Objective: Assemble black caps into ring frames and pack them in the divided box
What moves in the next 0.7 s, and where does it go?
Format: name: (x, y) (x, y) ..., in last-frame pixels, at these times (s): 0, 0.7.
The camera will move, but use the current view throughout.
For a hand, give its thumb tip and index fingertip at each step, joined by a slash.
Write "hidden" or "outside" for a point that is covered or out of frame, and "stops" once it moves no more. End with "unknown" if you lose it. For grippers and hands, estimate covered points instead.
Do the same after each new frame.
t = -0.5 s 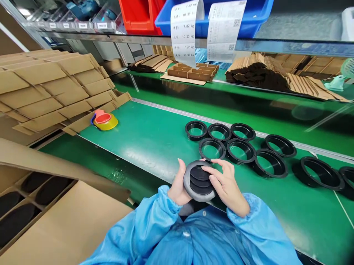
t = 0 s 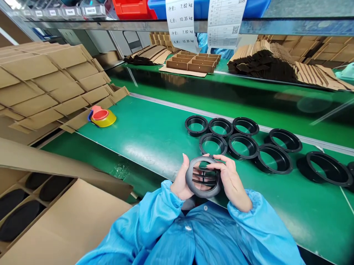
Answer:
left hand: (184, 154)/(208, 157) (192, 154)/(211, 163)
right hand: (222, 171)/(208, 168) (203, 201)/(202, 170)

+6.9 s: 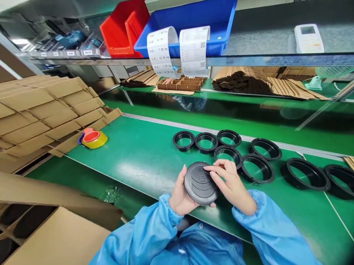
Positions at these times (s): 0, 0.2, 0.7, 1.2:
round black louvered cap: (202, 183) (199, 188) (200, 192) (201, 186)
right hand: (215, 175)/(206, 171) (206, 178)/(198, 177) (218, 180)/(204, 179) (203, 212)/(202, 182)

